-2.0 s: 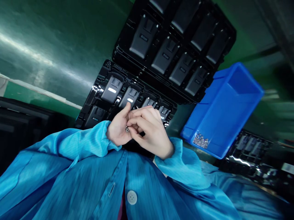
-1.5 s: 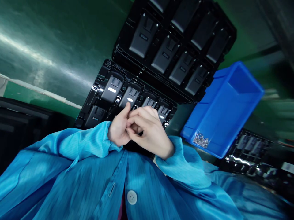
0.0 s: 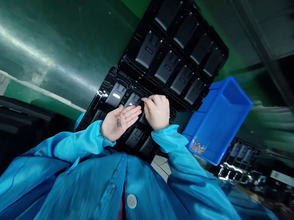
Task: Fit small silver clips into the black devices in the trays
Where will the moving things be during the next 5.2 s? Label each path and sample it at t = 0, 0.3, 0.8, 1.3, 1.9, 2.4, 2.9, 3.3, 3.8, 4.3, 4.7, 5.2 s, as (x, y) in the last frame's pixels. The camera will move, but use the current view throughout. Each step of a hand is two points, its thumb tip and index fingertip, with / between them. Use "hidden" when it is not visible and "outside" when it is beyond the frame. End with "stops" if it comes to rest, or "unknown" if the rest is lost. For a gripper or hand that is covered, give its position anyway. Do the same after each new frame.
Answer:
bunch of small silver clips: (119, 123) (119, 123) (123, 129) (123, 133) (118, 128) (118, 125) (118, 125) (118, 126) (119, 125) (118, 126) (117, 129) (112, 125)
left hand: (124, 106)/(135, 105) (122, 104)/(136, 105) (123, 107)/(140, 114) (124, 110)/(142, 118) (117, 105)/(138, 109) (116, 105)/(134, 107) (116, 104)/(134, 107) (117, 104)/(134, 108) (116, 104)/(134, 108) (115, 104)/(137, 105) (117, 105)/(130, 113) (109, 102)/(132, 105)
right hand: (146, 102)/(141, 100) (147, 108)/(142, 103) (127, 121)/(126, 123) (129, 127)/(130, 129) (144, 100)/(142, 103) (138, 89)/(136, 93) (136, 92)/(134, 94) (138, 91)/(137, 93) (136, 97)/(134, 94) (123, 119)/(120, 121) (123, 123)/(120, 128) (131, 103)/(130, 106)

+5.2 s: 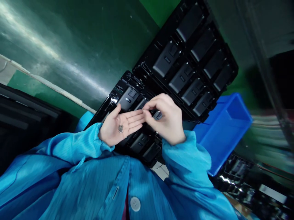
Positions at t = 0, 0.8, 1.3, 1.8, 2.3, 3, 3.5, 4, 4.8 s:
bunch of small silver clips: (121, 128) (114, 122) (115, 121) (118, 125) (121, 130) (113, 121) (112, 120) (113, 122) (110, 127)
left hand: (120, 105)/(143, 110) (114, 101)/(130, 102) (111, 98)/(132, 102) (114, 101)/(141, 104) (119, 105)/(133, 116) (111, 99)/(128, 100) (111, 99)/(128, 101) (110, 99)/(127, 101) (102, 99)/(132, 102)
right hand: (146, 109)/(144, 113) (141, 96)/(138, 96) (143, 101)/(138, 95) (124, 121)/(122, 123) (127, 125)/(125, 129) (136, 85)/(133, 89) (130, 85)/(129, 90) (134, 94)/(126, 89) (118, 126)/(115, 128)

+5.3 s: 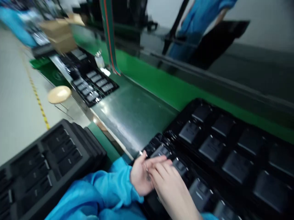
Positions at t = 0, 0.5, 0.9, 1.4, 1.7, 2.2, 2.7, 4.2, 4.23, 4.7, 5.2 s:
bunch of small silver clips: (148, 177) (144, 175) (132, 177) (112, 185) (123, 188) (123, 186) (123, 186) (140, 177) (141, 177) (142, 177) (143, 180)
left hand: (145, 150)/(166, 158) (143, 149)/(164, 159) (130, 149)/(147, 156) (118, 164)/(132, 169) (130, 168)/(144, 174) (130, 166)/(144, 174) (129, 165)/(144, 174) (143, 162)/(159, 163) (143, 161)/(158, 162) (139, 155)/(162, 162) (143, 159)/(164, 168)

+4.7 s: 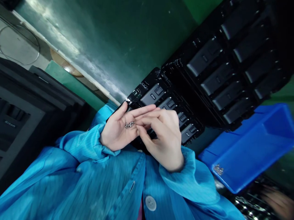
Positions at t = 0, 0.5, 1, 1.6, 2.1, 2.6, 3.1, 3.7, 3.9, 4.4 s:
bunch of small silver clips: (130, 125) (131, 129) (131, 130) (109, 125) (110, 127) (111, 127) (121, 128) (136, 133) stops
small silver clip: hidden hidden hidden (145, 118) (139, 114) hidden hidden hidden hidden hidden
left hand: (126, 103)/(155, 106) (131, 107)/(160, 112) (132, 110)/(148, 122) (111, 108)/(131, 112) (114, 111)/(132, 116) (115, 111)/(132, 115) (120, 106)/(145, 113) (137, 110)/(169, 122) (139, 111)/(169, 124) (139, 111)/(168, 122)
right hand: (140, 123)/(138, 124) (138, 123)/(137, 126) (137, 125)/(137, 128) (150, 116)/(148, 118) (142, 112)/(141, 113) (145, 122)/(140, 116) (146, 128)/(143, 127) (145, 130)/(144, 132) stops

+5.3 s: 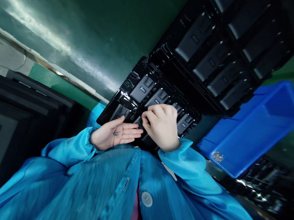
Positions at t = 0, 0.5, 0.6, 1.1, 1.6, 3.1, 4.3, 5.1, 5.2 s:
bunch of small silver clips: (116, 134) (117, 134) (117, 133) (121, 131) (132, 134) (121, 131) (142, 135) (135, 139) (135, 139)
left hand: (125, 116)/(140, 126) (126, 116)/(139, 125) (126, 116)/(139, 126) (123, 108)/(148, 120) (134, 109)/(161, 127) (130, 114)/(145, 125) (145, 112)/(170, 132) (150, 131)/(157, 140) (150, 131)/(156, 140)
right hand: (145, 115)/(143, 117) (145, 120)/(141, 118) (145, 122)/(141, 118) (152, 127)/(147, 122) (139, 134)/(135, 135) (152, 128)/(149, 124) (157, 139)/(156, 141) (163, 124)/(160, 127) (162, 124)/(159, 127)

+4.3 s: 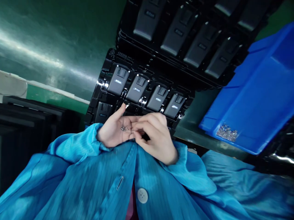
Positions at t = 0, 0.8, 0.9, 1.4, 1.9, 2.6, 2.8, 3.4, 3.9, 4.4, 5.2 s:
bunch of small silver clips: (124, 128) (125, 133) (126, 133) (125, 132) (130, 130) (128, 133) (127, 132) (128, 131) (131, 129) (135, 127) (137, 125)
left hand: (124, 105)/(151, 119) (137, 122)/(147, 130) (137, 122)/(147, 131) (136, 119)/(146, 129) (132, 109)/(160, 122) (136, 114)/(152, 126) (137, 115)/(150, 126) (137, 113)/(150, 125) (132, 107)/(158, 119) (133, 105)/(160, 113) (138, 109)/(161, 112)
right hand: (138, 129)/(136, 131) (148, 112)/(146, 116) (147, 113)/(145, 117) (149, 123)/(143, 117) (138, 128)/(139, 129) (162, 122)/(162, 122) (159, 121)/(158, 122) (157, 124)/(155, 120) (141, 132)/(140, 132) (140, 128)/(141, 130) (151, 124)/(149, 125)

